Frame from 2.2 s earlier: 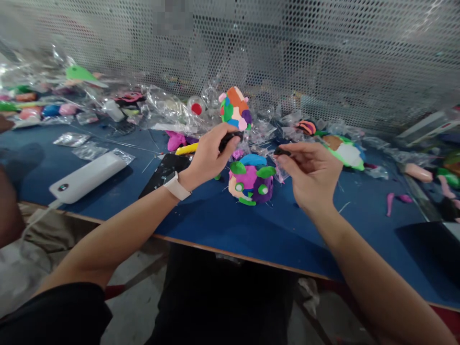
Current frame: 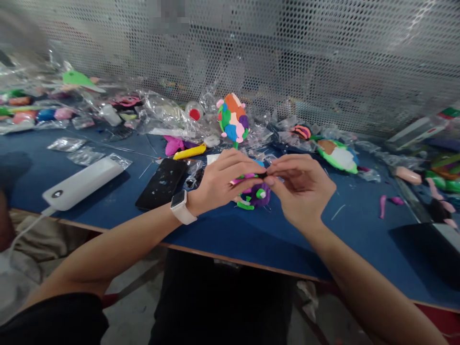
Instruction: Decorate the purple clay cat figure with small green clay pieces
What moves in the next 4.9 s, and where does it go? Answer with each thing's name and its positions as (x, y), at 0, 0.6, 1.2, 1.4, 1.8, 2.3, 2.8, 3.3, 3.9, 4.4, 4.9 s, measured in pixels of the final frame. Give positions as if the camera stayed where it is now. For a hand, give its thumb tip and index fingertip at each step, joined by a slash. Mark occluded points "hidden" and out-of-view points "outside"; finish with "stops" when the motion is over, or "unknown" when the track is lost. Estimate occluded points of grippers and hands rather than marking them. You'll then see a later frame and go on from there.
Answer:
left hand: (263, 182)/(265, 175) (260, 185)/(262, 176) (260, 187)/(265, 177) (259, 186)/(271, 180) (261, 190)/(271, 184) (260, 185)/(269, 175) (262, 182)/(276, 169) (260, 178)/(269, 167) (262, 184)/(266, 168) (265, 201)/(274, 185) (263, 195)/(263, 182)
right hand: (265, 178)/(277, 169) (259, 183)/(270, 166) (257, 187)/(273, 161) (257, 192)/(272, 161) (255, 199)/(269, 158) (286, 185)/(271, 146) (369, 166)/(267, 138) (360, 172)/(262, 142) (268, 181)/(274, 152) (263, 191)/(273, 158) (254, 194)/(264, 165)

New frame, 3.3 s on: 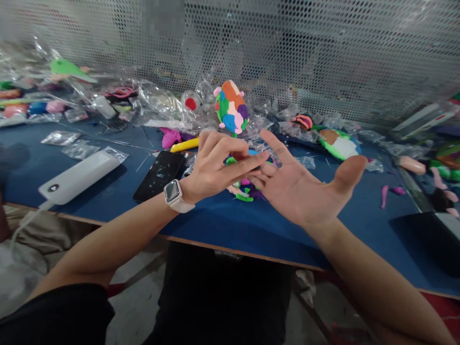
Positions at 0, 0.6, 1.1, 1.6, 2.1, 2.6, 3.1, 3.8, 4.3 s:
purple clay cat figure: (246, 189) (246, 189) (246, 189) (246, 189) (246, 189) (247, 178) (237, 178) (241, 177) (241, 177)
left hand: (258, 168)/(267, 156) (259, 174)/(264, 157) (263, 192)/(272, 175) (260, 186)/(261, 173) (235, 174)/(235, 154) (239, 170)/(236, 168) (231, 162)/(231, 155) (239, 189)/(248, 180) (242, 192)/(247, 182)
right hand: (363, 157)/(260, 130) (265, 171)/(272, 141) (261, 181)/(272, 147) (251, 184)/(262, 154) (281, 167)/(276, 161) (266, 169)/(266, 163) (255, 175)/(255, 161) (238, 186)/(245, 177) (241, 183)/(247, 172)

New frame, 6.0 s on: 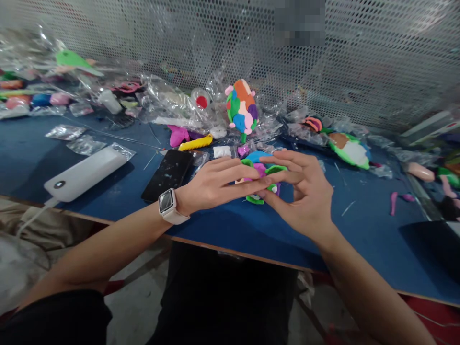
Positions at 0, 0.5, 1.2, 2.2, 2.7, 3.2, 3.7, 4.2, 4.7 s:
small black clay piece: hidden hidden hidden (266, 189) (268, 188) (265, 199) (260, 192) (261, 194) (262, 196)
left hand: (254, 188)/(267, 186) (258, 192)/(263, 180) (255, 189)/(266, 184) (261, 198)/(271, 186) (262, 196)/(276, 187) (263, 206)/(257, 191) (265, 201)/(258, 194) (264, 206)/(257, 201) (264, 206)/(258, 198)
right hand: (257, 188)/(268, 164) (253, 194)/(267, 161) (258, 192)/(270, 184) (265, 191)/(271, 182) (269, 192)/(273, 181) (259, 204)/(265, 196) (260, 197)/(258, 192) (258, 194)/(255, 196) (260, 198)/(258, 191)

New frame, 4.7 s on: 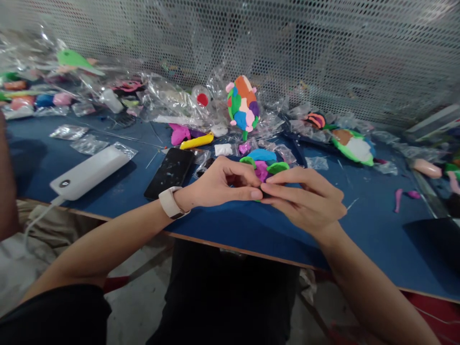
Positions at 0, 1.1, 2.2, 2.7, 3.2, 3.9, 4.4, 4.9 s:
purple clay cat figure: (262, 170) (262, 170) (262, 170) (251, 178) stops
small black clay piece: (264, 193) (262, 205) (285, 162) (254, 167) (246, 170) hidden hidden hidden
left hand: (266, 203)/(259, 195) (263, 212)/(247, 205) (245, 149)/(239, 151) (246, 176)/(250, 153) (247, 173)/(242, 170) (243, 174)/(241, 162) (247, 176)/(251, 156) (246, 172)/(250, 160)
right hand: (261, 195)/(260, 187) (258, 211)/(258, 199) (284, 167)/(285, 158) (257, 171)/(248, 165) (251, 173)/(246, 167) (247, 174)/(244, 177) (248, 174)/(245, 176) (249, 173)/(250, 175)

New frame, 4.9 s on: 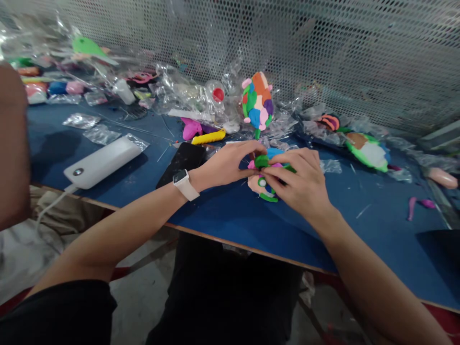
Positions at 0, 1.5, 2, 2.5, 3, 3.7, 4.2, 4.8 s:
purple clay cat figure: (265, 178) (267, 178) (269, 176) (275, 176) (276, 177) (276, 177) (275, 177) (284, 179)
small green clay piece: hidden hidden hidden hidden hidden (265, 154) (242, 142) (241, 161)
left hand: (258, 170)/(265, 158) (261, 170)/(264, 158) (263, 169)/(265, 157) (265, 170)/(267, 158) (244, 165)/(247, 157) (269, 163)/(270, 149) (242, 145)/(243, 136) (239, 162)/(242, 159)
right hand: (263, 171)/(264, 173) (270, 168)/(274, 170) (276, 166)/(274, 165) (293, 172)/(294, 159) (298, 171)/(303, 150) (300, 172)/(314, 162) (288, 182)/(289, 179) (299, 178)/(302, 177)

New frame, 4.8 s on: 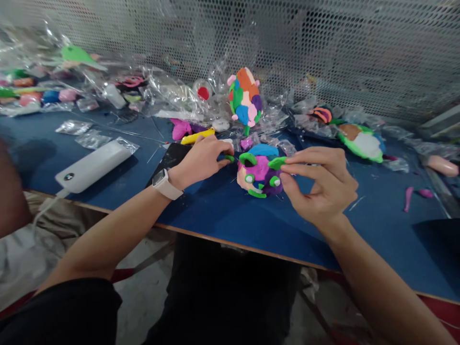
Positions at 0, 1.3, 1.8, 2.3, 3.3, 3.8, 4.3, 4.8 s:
black clay in clear plastic wrapper: hidden (267, 177) (276, 168) (293, 155) (283, 183) (284, 181) (285, 181) (330, 154)
left hand: (228, 161)/(232, 157) (264, 183)/(256, 171) (262, 171)/(258, 165) (260, 178)/(268, 163) (262, 186)/(268, 172) (263, 185)/(271, 173) (262, 185)/(269, 176) (246, 156)/(241, 157)
right hand: (281, 174)/(282, 172) (263, 187)/(262, 164) (286, 169)/(288, 166) (302, 161)/(309, 165) (265, 182)/(271, 176) (267, 181)/(273, 177) (266, 182)/(270, 175) (314, 154)/(316, 151)

